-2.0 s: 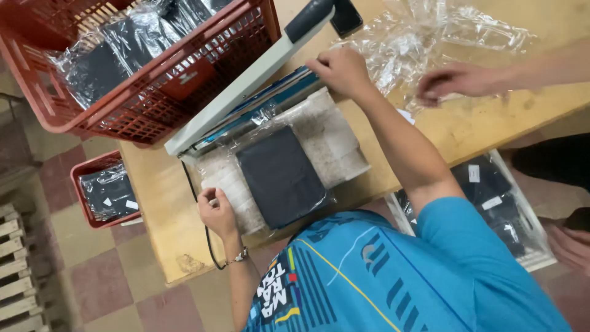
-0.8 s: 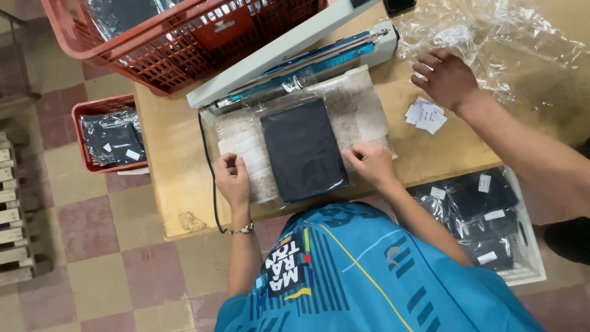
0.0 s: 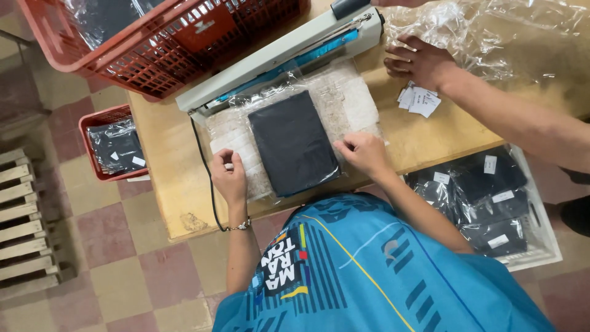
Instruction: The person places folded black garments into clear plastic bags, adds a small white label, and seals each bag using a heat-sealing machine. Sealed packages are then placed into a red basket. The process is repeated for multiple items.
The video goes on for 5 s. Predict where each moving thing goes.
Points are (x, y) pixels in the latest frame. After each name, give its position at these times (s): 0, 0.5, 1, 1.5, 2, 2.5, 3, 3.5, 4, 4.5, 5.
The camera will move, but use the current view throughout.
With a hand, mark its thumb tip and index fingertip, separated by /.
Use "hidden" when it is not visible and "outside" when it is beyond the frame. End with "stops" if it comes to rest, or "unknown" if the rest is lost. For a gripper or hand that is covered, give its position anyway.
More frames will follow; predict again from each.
left hand: (234, 154)/(231, 152) (236, 154)/(233, 153) (237, 153)/(233, 152) (236, 151)/(233, 151) (229, 151)/(226, 150) (232, 151)/(227, 149) (238, 148)/(235, 147) (251, 155)/(247, 152) stops
right hand: (336, 143)/(352, 152) (335, 143)/(351, 151) (335, 142)/(351, 151) (334, 141)/(350, 150) (326, 117)/(334, 108) (325, 122)/(335, 120) (329, 121)/(337, 124) (332, 122)/(340, 126) (333, 124)/(342, 127) (334, 124)/(343, 128) (382, 100)/(383, 98)

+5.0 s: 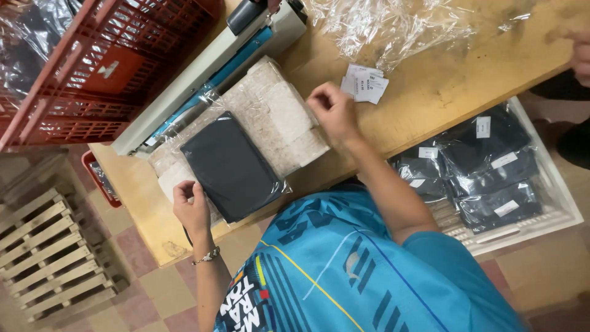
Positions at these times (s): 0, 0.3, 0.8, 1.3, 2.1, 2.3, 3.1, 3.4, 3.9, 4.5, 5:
black folded garment in clear plastic bag: (230, 167) (230, 167) (230, 167) (230, 167) (230, 167) (230, 167) (251, 167) (233, 176) (210, 188) (183, 213) (131, 254)
small white label: hidden hidden (358, 81) (361, 79) (255, 171) (238, 165) (214, 159) (173, 112) (147, 122) (212, 188) (216, 198)
left hand: (196, 184)/(193, 183) (197, 182)/(194, 182) (195, 182)/(192, 181) (189, 183)/(185, 181) (265, 174)/(260, 169) (242, 166)/(241, 167) (193, 129)/(183, 124) (173, 124)/(175, 125) (163, 141)/(165, 143) (160, 166)/(160, 155) (107, 288)/(108, 286)
right hand: (309, 101)/(309, 99) (354, 81)/(358, 67) (358, 85)/(362, 69) (364, 78)/(368, 67) (260, 166)/(258, 159) (256, 165)/(255, 158) (231, 153)/(232, 149) (198, 100)/(195, 98) (173, 106)/(165, 104) (230, 178)/(233, 166) (211, 221)/(222, 204)

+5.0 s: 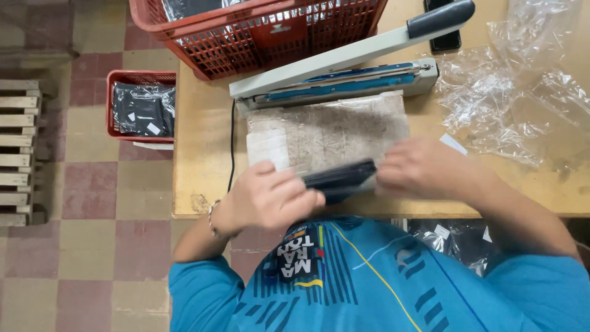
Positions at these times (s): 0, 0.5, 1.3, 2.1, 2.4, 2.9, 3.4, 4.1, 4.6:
black folded garment in clear plastic bag: (339, 181) (352, 164) (350, 145) (357, 112) (357, 112) (357, 112) (357, 112) (341, 130) (337, 132)
small white label: (334, 176) (341, 186) (338, 163) (344, 132) (344, 132) (344, 132) (344, 132) (326, 149) (323, 152)
left hand: (326, 197)/(309, 197) (313, 100)/(309, 96) (295, 99)/(294, 98) (291, 114)/(281, 106) (281, 135)/(261, 127) (256, 110)/(232, 108) (257, 107)/(230, 102) (297, 94)/(291, 96) (316, 98)/(313, 93)
right hand: (373, 190)/(390, 181) (369, 98)/(372, 97) (374, 89)/(378, 90) (388, 95)/(402, 90) (393, 123)/(406, 111) (442, 77)/(453, 61) (433, 82)/(449, 68) (369, 78)/(371, 77) (370, 77)/(375, 77)

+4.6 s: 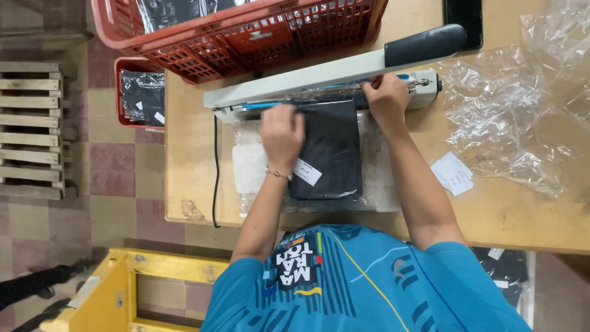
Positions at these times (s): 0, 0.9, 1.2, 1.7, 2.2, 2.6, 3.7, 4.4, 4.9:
black folded garment in clear plastic bag: (324, 148) (323, 149) (321, 150) (321, 150) (323, 153) (337, 156) (296, 151) (295, 150) (317, 152)
small white label: (307, 172) (312, 175) (311, 175) (311, 175) (312, 176) (302, 173) (282, 167) (281, 165) (300, 170)
grey and blue lever heat sealer: (323, 89) (318, 94) (320, 95) (319, 96) (311, 101) (319, 91) (327, 86) (321, 87) (330, 100)
left hand: (300, 114)/(296, 110) (350, 138)/(341, 109) (346, 133)/(338, 107) (353, 144)/(345, 113) (351, 146)/(346, 114) (350, 147)/(347, 115) (276, 138)/(271, 140) (270, 134)/(271, 136) (306, 131)/(302, 130)
right hand: (368, 85)/(374, 84) (338, 54)/(355, 50) (361, 63)/(367, 60) (365, 63)/(366, 59) (358, 61)/(358, 61) (342, 54)/(343, 55) (319, 75)/(343, 57) (311, 78)/(334, 55) (320, 89)/(345, 65)

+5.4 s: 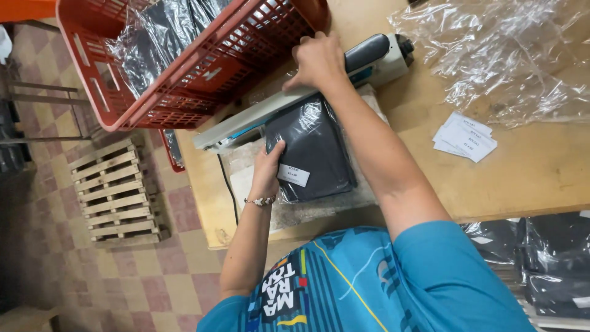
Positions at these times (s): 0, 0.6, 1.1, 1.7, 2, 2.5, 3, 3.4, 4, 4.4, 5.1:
black folded garment in clear plastic bag: (309, 149) (306, 149) (304, 148) (314, 148) (318, 158) (321, 191) (333, 177) (345, 181) (349, 180) (349, 180) (337, 181)
small white label: (293, 174) (290, 175) (288, 173) (298, 172) (305, 186) (304, 222) (329, 212) (338, 214) (342, 214) (341, 214) (346, 209)
grey and blue lever heat sealer: (301, 96) (297, 97) (296, 96) (287, 94) stops
left hand: (283, 141)/(283, 138) (285, 144)/(281, 141) (283, 144)/(279, 141) (289, 148)/(285, 142) (296, 165)/(287, 149) (270, 164)/(276, 154) (277, 163)/(280, 164) (266, 154)/(255, 145) (289, 123)/(284, 125) (282, 161)/(270, 165) (261, 176)/(261, 176)
right hand: (283, 90)/(302, 60) (283, 89)/(303, 63) (284, 90)/(304, 65) (244, 27)/(241, 17) (313, 93)/(319, 87) (320, 149)/(320, 136) (299, 106)/(298, 104) (294, 173)/(302, 146) (291, 184)/(296, 143) (292, 183)/(298, 142) (309, 125)/(320, 110)

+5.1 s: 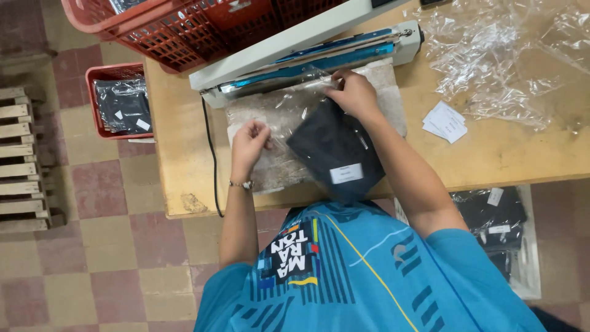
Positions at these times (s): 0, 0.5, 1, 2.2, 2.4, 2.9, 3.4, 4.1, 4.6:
black folded garment in clear plastic bag: (336, 149) (315, 144) (314, 137) (571, 160) outside (462, 223) (350, 319) outside outside
small white label: (347, 173) (306, 169) (301, 162) (531, 157) (560, 153) hidden hidden hidden hidden
left hand: (269, 131)/(269, 131) (253, 98)/(248, 95) (268, 102)/(255, 101) (401, 183)/(400, 178) (399, 185)/(398, 183) (409, 267)/(400, 218) (320, 315)/(322, 310) outside outside
right hand: (323, 89)/(333, 78) (334, 72)/(335, 73) (341, 68)/(343, 70) outside outside (492, 225)/(499, 213) outside outside outside

